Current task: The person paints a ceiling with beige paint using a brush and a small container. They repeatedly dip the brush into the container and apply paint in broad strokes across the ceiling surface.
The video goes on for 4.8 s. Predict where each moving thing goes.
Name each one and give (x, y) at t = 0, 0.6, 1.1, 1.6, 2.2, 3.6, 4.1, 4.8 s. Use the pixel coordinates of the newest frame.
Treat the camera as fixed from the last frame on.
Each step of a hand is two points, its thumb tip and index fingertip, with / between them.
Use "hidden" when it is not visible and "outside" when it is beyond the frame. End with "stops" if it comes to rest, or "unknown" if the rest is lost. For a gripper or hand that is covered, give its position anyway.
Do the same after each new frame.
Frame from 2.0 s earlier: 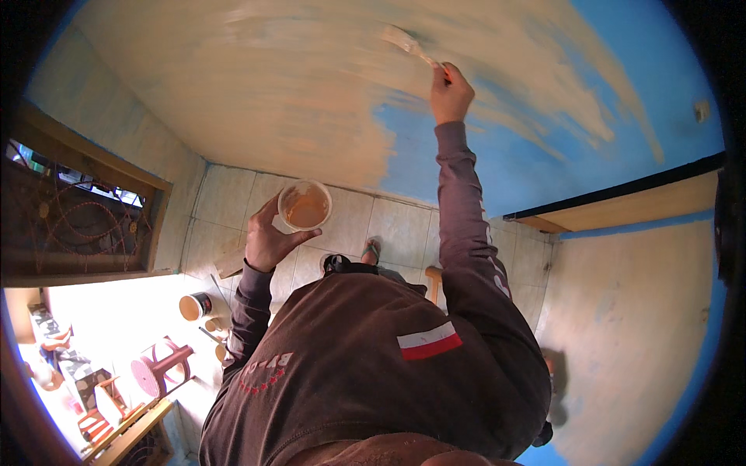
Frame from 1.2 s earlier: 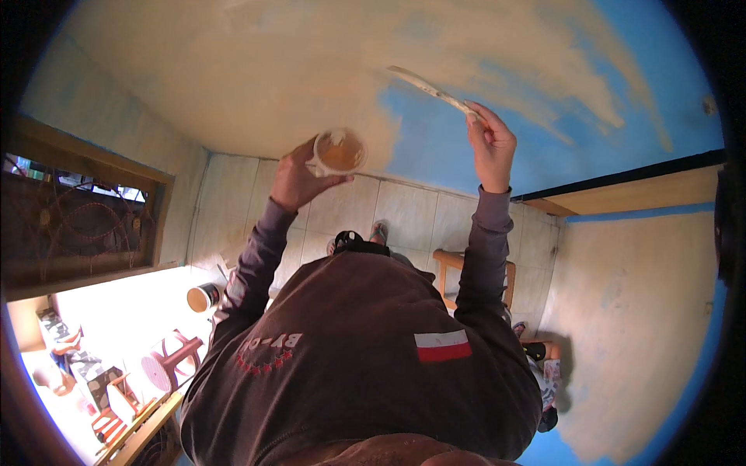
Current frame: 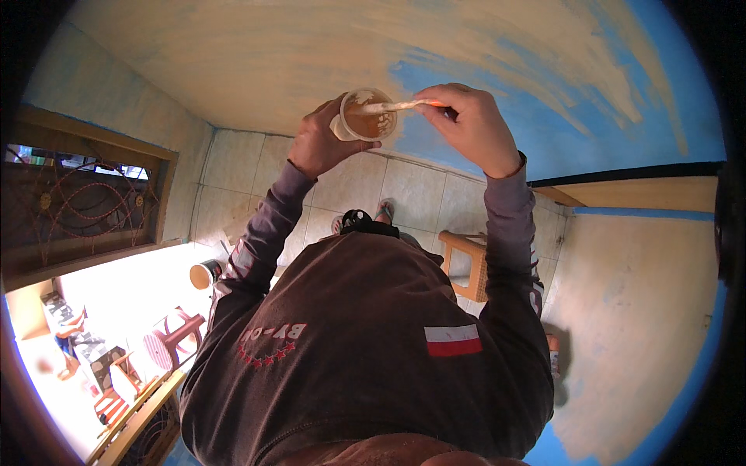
paint brush with orange-tipped handle: (394, 106) (455, 27) (516, 43) outside (492, 31) (538, 38) (557, 29) (527, 31)
clear plastic cup of beige paint: (366, 116) (376, 41) (378, 41) (370, 26) (376, 27) (377, 39) stops
left hand: (376, 145)/(356, 93) (394, 56)/(369, 30) (395, 61)/(368, 32) (382, 45)/(358, 14) (387, 49)/(363, 15) (387, 68)/(364, 23) stops
right hand: (425, 109)/(422, 101) (480, 47)/(472, 46) (529, 62)/(530, 61) (448, 8)/(452, 6) (504, 52)/(508, 50) (551, 60)/(551, 58) (572, 52)/(572, 51) (541, 51)/(543, 51)

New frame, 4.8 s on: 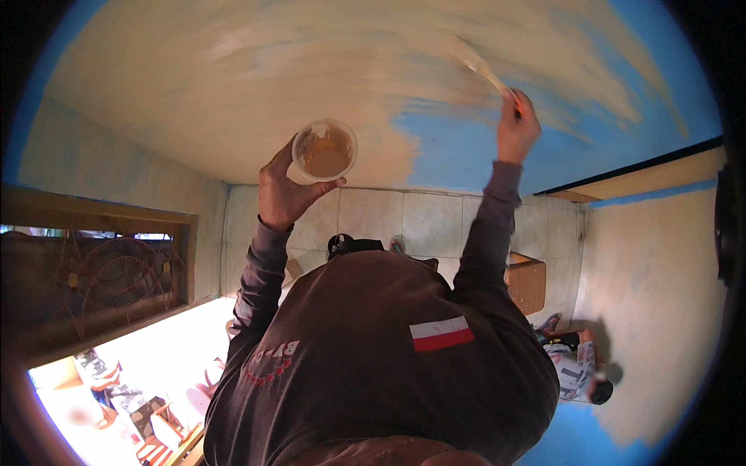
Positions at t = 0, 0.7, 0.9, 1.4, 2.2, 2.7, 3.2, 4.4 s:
paint brush with orange-tipped handle: (487, 73) (487, 99) (518, 110) (444, 104) (554, 149) (479, 210) (436, 220) hidden
clear plastic cup of beige paint: (324, 151) (323, 157) (321, 159) (320, 162) (320, 166) (344, 173) (350, 195) (380, 276)
brown woven-pattern plastic stool: (523, 283) (523, 283) (523, 283) (523, 283) (523, 283) (523, 283) (523, 283) (481, 282)
left hand: (342, 181)/(307, 133) (339, 190)/(308, 136) (338, 191)/(306, 138) (337, 194)/(308, 143) (335, 201)/(314, 143) (345, 204)/(351, 147) (342, 227)/(368, 162) (377, 294)/(372, 245)
right hand: (506, 93)/(509, 91) (498, 112)/(502, 109) (529, 133)/(531, 132) (436, 121)/(448, 112) (555, 176)/(547, 172) (457, 223)/(454, 219) (406, 233)/(401, 239) (509, 291)/(522, 292)

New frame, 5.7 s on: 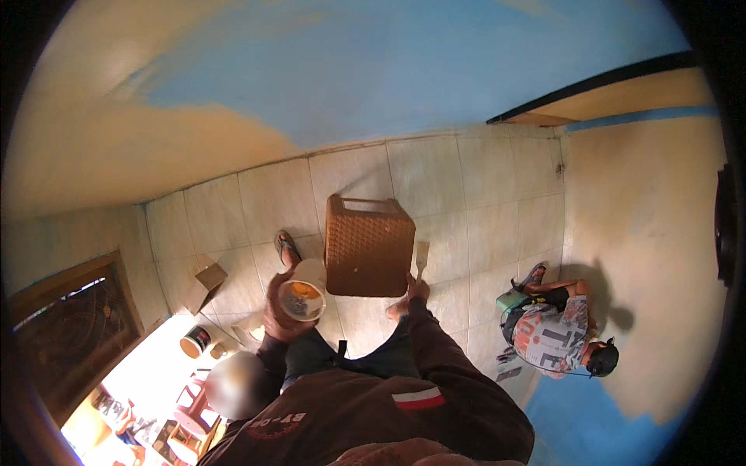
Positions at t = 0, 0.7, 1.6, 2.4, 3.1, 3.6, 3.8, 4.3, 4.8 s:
paint brush with orange-tipped handle: (421, 263) hidden (344, 213) (351, 180) (478, 399) (478, 463) (432, 454) (385, 436) (314, 406)
clear plastic cup of beige paint: (303, 294) (275, 270) (258, 285) (277, 233) (355, 307) hidden hidden hidden (324, 322)
brown woven-pattern plastic stool: (368, 247) (348, 245) (341, 252) (341, 252) hidden hidden hidden hidden hidden
left hand: (323, 319)/(279, 273) (301, 284)/(248, 260) (281, 292)/(224, 282) (298, 240)/(247, 229) (375, 378)/(302, 357) (386, 450)/(357, 453) (371, 448)/(364, 451) (347, 447)/(359, 438) (351, 431)/(298, 425)
right hand: (407, 271)/(410, 281) (328, 311)/(335, 303) (348, 233)/(362, 228) (352, 203)/(350, 208) (458, 428)/(425, 446) outside (449, 462)/(409, 465) (407, 453)/(394, 459) (366, 436)/(364, 448)

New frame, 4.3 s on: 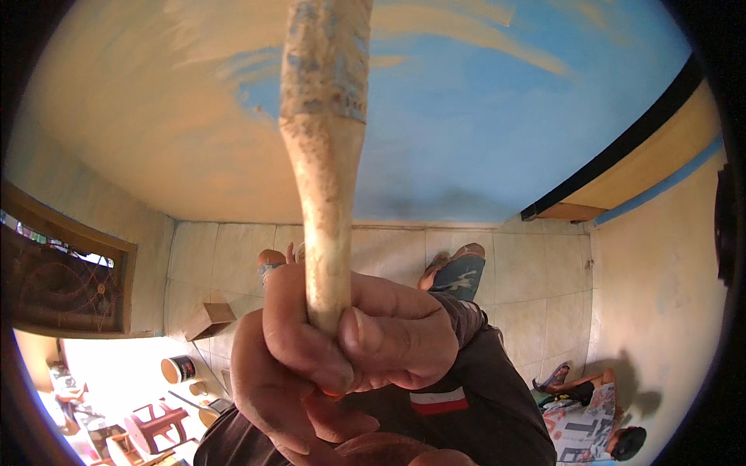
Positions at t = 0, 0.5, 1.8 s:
paint brush with orange-tipped handle: (323, 146) (268, 146) (358, 83)
clear plastic cup of beige paint: hidden (315, 240) (318, 258)
left hand: (272, 417)/(294, 399) (291, 412)/(225, 358) (333, 273)/(295, 247)
right hand: (347, 312)/(322, 373) (295, 268)/(282, 329) (373, 104)/(375, 99)

